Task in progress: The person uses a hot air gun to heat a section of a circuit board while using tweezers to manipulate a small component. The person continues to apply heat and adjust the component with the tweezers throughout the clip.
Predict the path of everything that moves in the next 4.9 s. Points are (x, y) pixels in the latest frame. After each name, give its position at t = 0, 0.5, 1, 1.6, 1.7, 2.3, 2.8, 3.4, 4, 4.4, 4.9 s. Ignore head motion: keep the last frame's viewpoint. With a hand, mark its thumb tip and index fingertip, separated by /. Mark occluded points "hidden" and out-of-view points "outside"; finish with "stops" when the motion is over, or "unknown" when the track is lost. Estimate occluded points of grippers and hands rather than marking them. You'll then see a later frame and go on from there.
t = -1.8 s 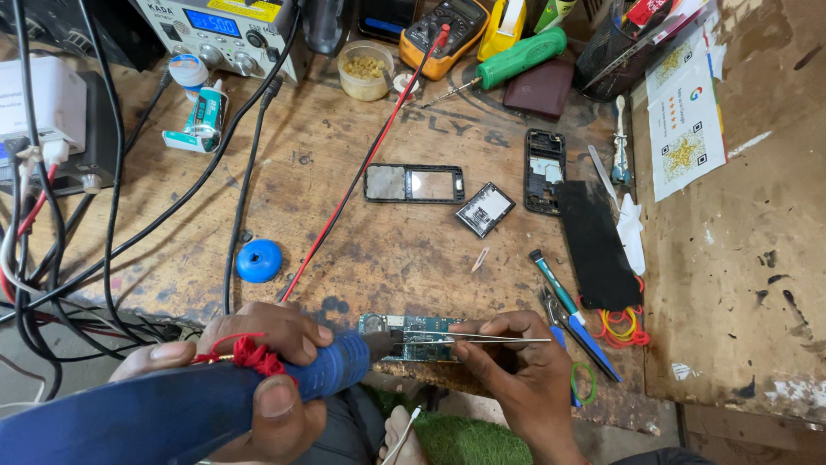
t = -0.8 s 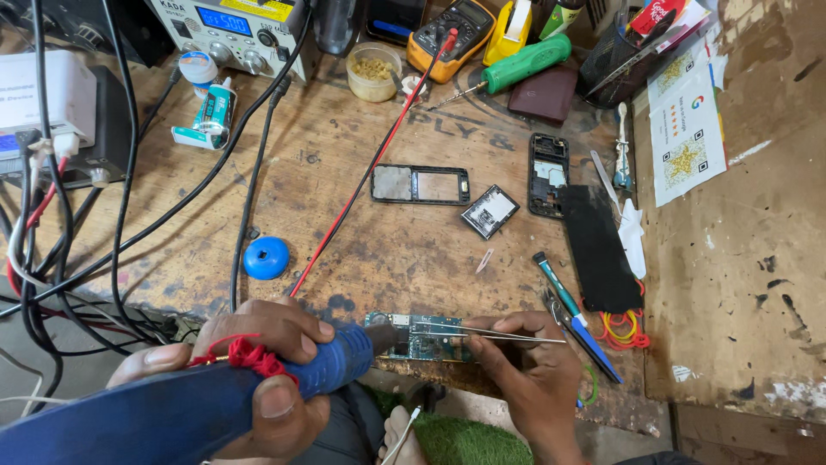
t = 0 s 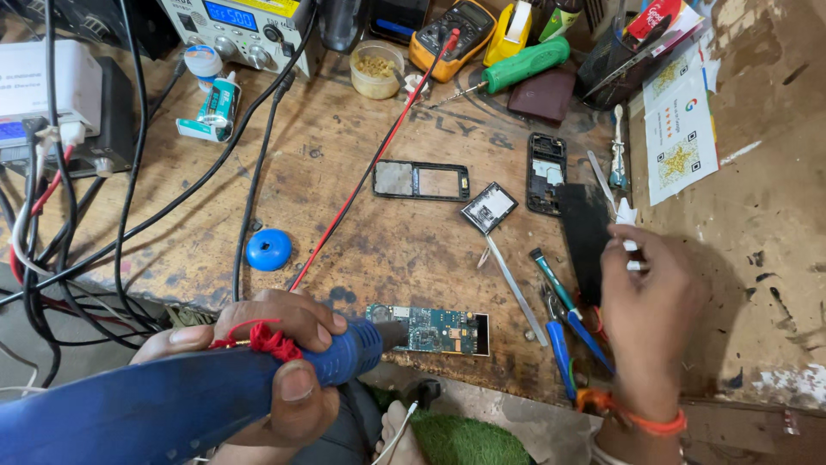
blue hot air gun: (194, 398) (188, 406) (175, 382) (180, 371) (189, 362) (173, 363) (169, 373) (169, 381) (159, 395) (159, 405) (161, 389)
curved-tip metal tweezers: (601, 181) (599, 166) (598, 154) (571, 271) (585, 257) (495, 348) (477, 335) (504, 318) (546, 433) (540, 446) (536, 447)
black card package with gold lettering: (583, 235) (583, 235) (583, 224) (494, 305) (549, 238) (566, 196) stops
left hand: (314, 361)/(305, 330) (346, 366)/(308, 337) (313, 344)/(212, 294) (305, 338)/(217, 300) (310, 336)/(221, 300) (294, 342)/(185, 296) (296, 340)/(204, 308) (293, 353)/(191, 320) (282, 362)/(185, 310) (307, 362)/(202, 318) (313, 359)/(216, 311)
right hand: (620, 254)/(621, 239) (600, 157)/(622, 154) (595, 166)/(621, 161) (595, 263)/(585, 247) (593, 266)/(588, 249) (482, 350)/(486, 330) (471, 349)/(474, 328) (510, 338)/(498, 309) (526, 434)/(524, 424) (530, 438)/(537, 435) (515, 444)/(535, 448)

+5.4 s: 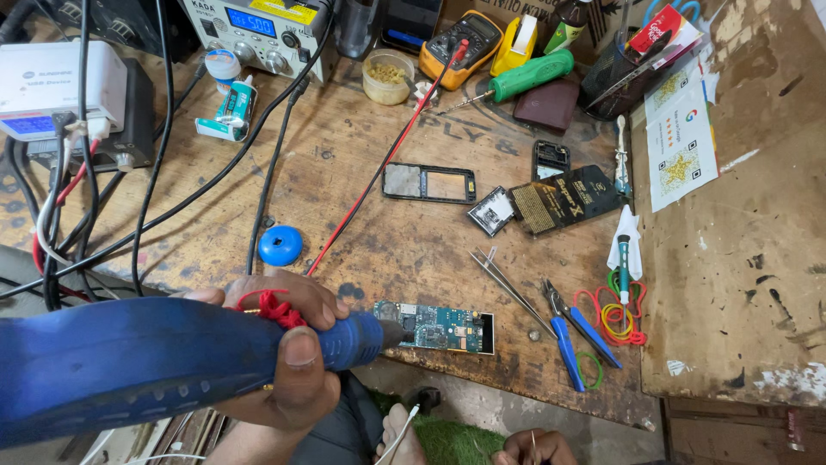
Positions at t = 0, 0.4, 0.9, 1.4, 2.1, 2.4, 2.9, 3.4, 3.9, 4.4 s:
blue hot air gun: (181, 354) (175, 338) (180, 312) (167, 246) (264, 216) (240, 224) (249, 227) (253, 214) (264, 216) (243, 219)
curved-tip metal tweezers: (534, 447) (538, 442) (535, 441) (541, 439) (544, 437) (543, 425) (523, 349) (462, 329) stops
left hand: (303, 337)/(213, 285) (316, 319)/(234, 273) (284, 320)/(209, 252) (197, 303)/(217, 232) (349, 302)/(366, 255) (344, 304)/(331, 228) (351, 306)/(360, 258) (350, 303)/(364, 262) (356, 303)/(362, 253) (347, 311)/(363, 259)
right hand: (503, 448)/(534, 459) (531, 451)/(556, 423) (538, 463)/(552, 464) (536, 455)/(544, 440) (556, 454)/(559, 445) (556, 419)/(530, 431) (502, 354)/(509, 334) (472, 346)/(475, 335) (471, 346)/(469, 334) (471, 346)/(468, 330)

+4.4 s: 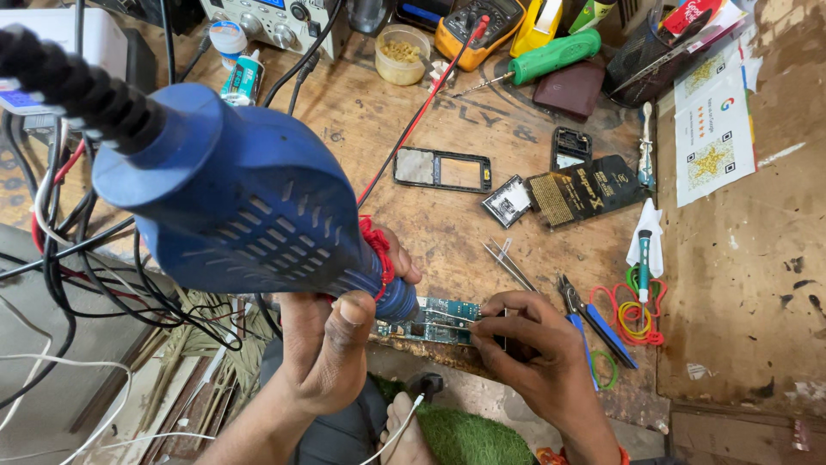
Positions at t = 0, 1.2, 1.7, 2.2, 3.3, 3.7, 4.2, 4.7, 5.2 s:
blue hot air gun: (248, 207) (276, 219) (273, 222) (279, 217) (293, 218) (278, 222) (270, 220) (262, 222) (262, 224)
left hand: (360, 312)/(376, 253) (364, 318)/(383, 256) (365, 321)/(385, 258) (366, 322)/(377, 254) (381, 317)/(385, 261) (378, 316)/(379, 268) (367, 328)/(386, 271) (365, 328)/(379, 265) (366, 333)/(378, 274)

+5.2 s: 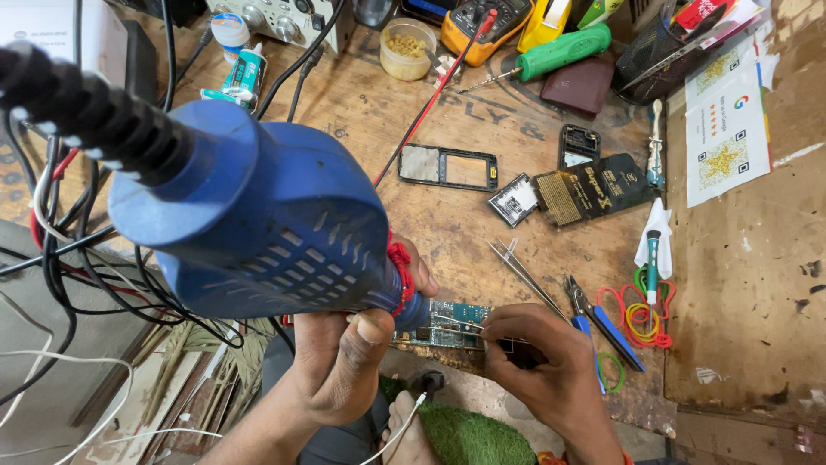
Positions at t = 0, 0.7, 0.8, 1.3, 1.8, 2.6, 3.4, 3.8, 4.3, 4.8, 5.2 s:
blue hot air gun: (271, 222) (271, 226) (272, 223) (235, 238) (243, 241) (248, 236) (233, 244) (248, 241) (249, 229) (272, 200) (271, 201)
curved-tip metal tweezers: (474, 328) (474, 327) (474, 324) (499, 452) (484, 462) (635, 448) (577, 426) (572, 428) (593, 418) (543, 355) (519, 334)
left hand: (376, 335)/(388, 275) (377, 333)/(390, 277) (377, 333)/(391, 275) (364, 352)/(388, 297) (379, 349)/(392, 286) (375, 353)/(385, 281) (369, 356)/(388, 311) (374, 355)/(396, 293) (370, 347)/(377, 268) (373, 322)/(372, 254) (378, 320)/(392, 264)
right hand: (491, 352)/(491, 331) (488, 346)/(494, 326) (491, 346)/(499, 326) (515, 438)/(529, 431) (509, 442)/(522, 434) (603, 427)/(625, 425) (572, 429)/(586, 430) (567, 428)/(581, 426) (606, 438)/(612, 418) (540, 352)/(532, 332) (508, 349)/(511, 319)

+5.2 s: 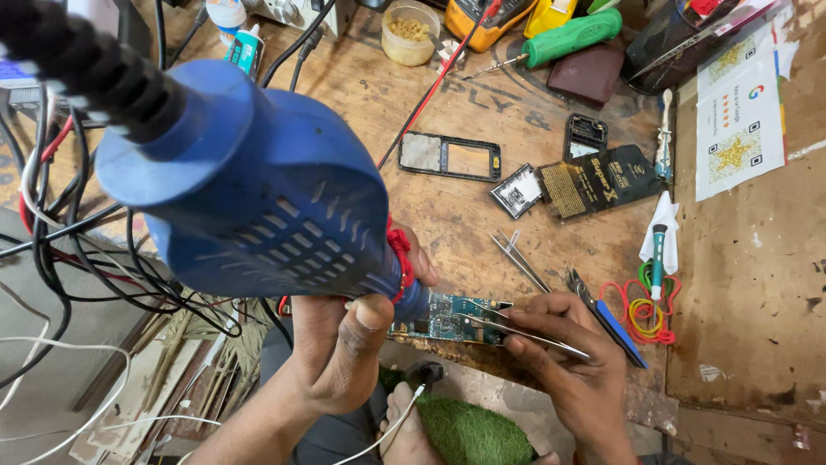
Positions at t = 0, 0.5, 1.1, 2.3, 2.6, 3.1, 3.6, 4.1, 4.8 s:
blue hot air gun: (265, 194) (259, 202) (248, 200) (257, 206) (276, 205) (280, 203) (290, 201) (303, 202) (281, 200)
curved-tip metal tweezers: (523, 331) (498, 321) (488, 320) (481, 322) stops
left hand: (378, 322)/(393, 261) (382, 315)/(398, 261) (376, 321)/(392, 277) (378, 331)/(388, 273) (385, 330)/(399, 269) (390, 315)/(399, 259) (388, 321)/(390, 268) (394, 323)/(397, 276) (390, 318)/(400, 269)
right hand: (511, 346)/(514, 315) (507, 336)/(511, 311) (499, 339)/(501, 315) (494, 342)/(497, 320) stops

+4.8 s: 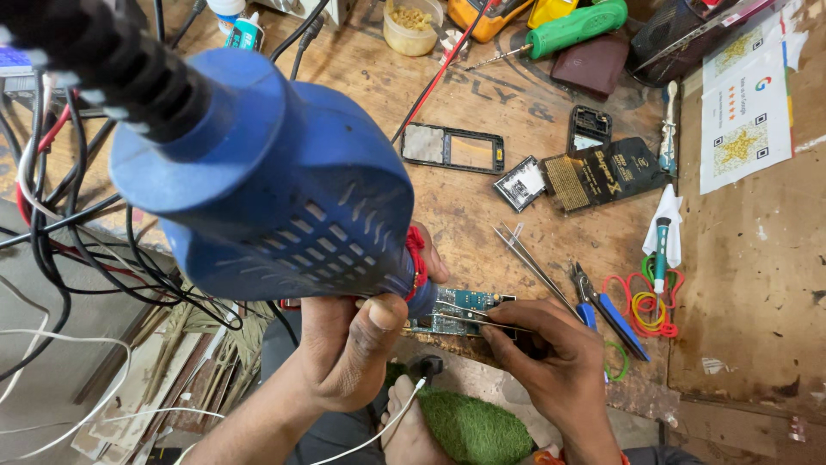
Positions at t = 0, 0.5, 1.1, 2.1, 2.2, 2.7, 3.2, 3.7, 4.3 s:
blue hot air gun: (281, 190) (271, 188) (294, 189) (301, 190) (295, 188) (290, 186) (276, 188) (301, 190) (273, 184)
curved-tip metal tweezers: (480, 316) (480, 317) (484, 317) (485, 317) (481, 317) (484, 318) (528, 289) (516, 282) (477, 331)
left hand: (391, 311)/(402, 262) (394, 311)/(398, 277) (399, 314)/(403, 260) (399, 310)/(405, 258) (398, 309)/(404, 264) (398, 308)/(406, 265) (388, 314)/(397, 279) (400, 307)/(397, 249) (388, 322)/(404, 273)
right hand: (491, 333)/(497, 313) (491, 334)/(498, 312) (490, 333)/(498, 312) (489, 333)/(498, 311) (492, 331)/(498, 316) (496, 338)/(502, 314) (530, 303)/(545, 288) (527, 302)/(542, 282) (494, 354)/(502, 335)

